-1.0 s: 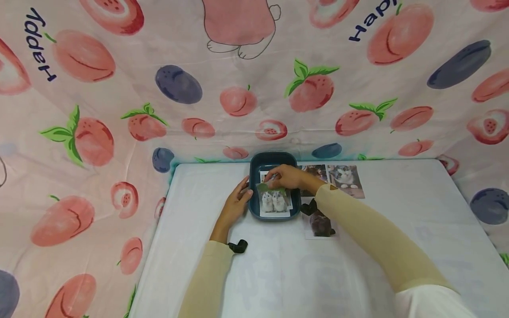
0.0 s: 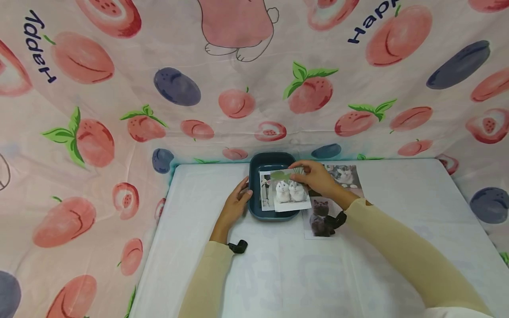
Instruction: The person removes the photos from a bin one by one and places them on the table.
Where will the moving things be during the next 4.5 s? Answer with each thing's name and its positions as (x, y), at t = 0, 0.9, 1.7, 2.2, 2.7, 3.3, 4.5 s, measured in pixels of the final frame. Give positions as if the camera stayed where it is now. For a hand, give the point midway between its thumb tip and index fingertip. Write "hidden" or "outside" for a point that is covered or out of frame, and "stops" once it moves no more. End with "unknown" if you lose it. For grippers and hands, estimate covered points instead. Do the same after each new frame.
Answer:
photo of two white hamsters: (289, 190) (346, 204) (357, 220) stops
right hand: (290, 172) (345, 186) (357, 201) (360, 198) (367, 192) (321, 169) (265, 170)

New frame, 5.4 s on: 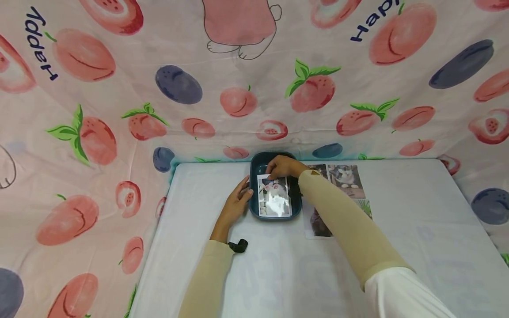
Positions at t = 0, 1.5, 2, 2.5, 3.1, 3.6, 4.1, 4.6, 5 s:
photo of a fluffy white dog: (274, 195) (284, 186) (310, 187) (338, 186) (374, 199) (391, 211) (394, 215) stops
right hand: (269, 177) (282, 165) (310, 165) (341, 165) (375, 177) (386, 188) (387, 192) (388, 190) (394, 185)

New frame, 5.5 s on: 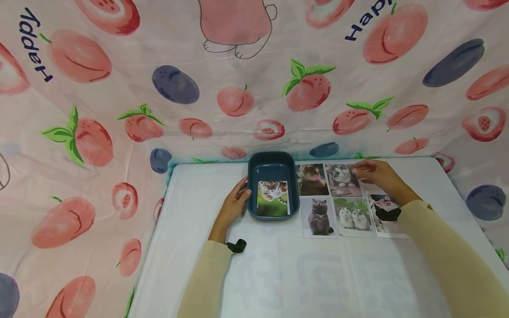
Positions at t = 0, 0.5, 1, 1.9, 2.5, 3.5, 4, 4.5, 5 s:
photo of a tiger on green background: (273, 198) (273, 198) (273, 198) (273, 199) (272, 198) (280, 187) (310, 183) (347, 176) (372, 173)
right hand: (353, 169) (295, 159) (264, 171) (262, 182) (264, 183) (278, 169) (310, 166) (348, 159) (372, 158)

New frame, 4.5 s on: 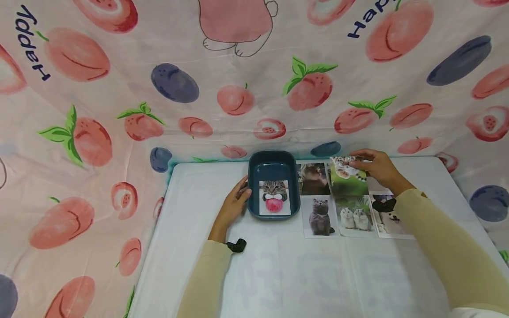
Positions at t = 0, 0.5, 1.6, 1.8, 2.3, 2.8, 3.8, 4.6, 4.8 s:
photo of a tiger on green background: (348, 176) (374, 173) stops
right hand: (350, 158) (374, 157) (381, 157) (382, 155) (348, 144) (286, 156) (260, 180) stops

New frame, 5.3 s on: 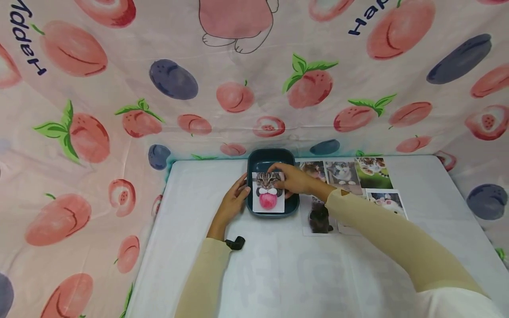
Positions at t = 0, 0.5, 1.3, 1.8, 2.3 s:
photo of a tabby cat with a pink ball: (268, 193) (277, 191) (345, 185) (404, 193) (429, 202)
right hand: (271, 179) (278, 175) (346, 170) (402, 174) (429, 181)

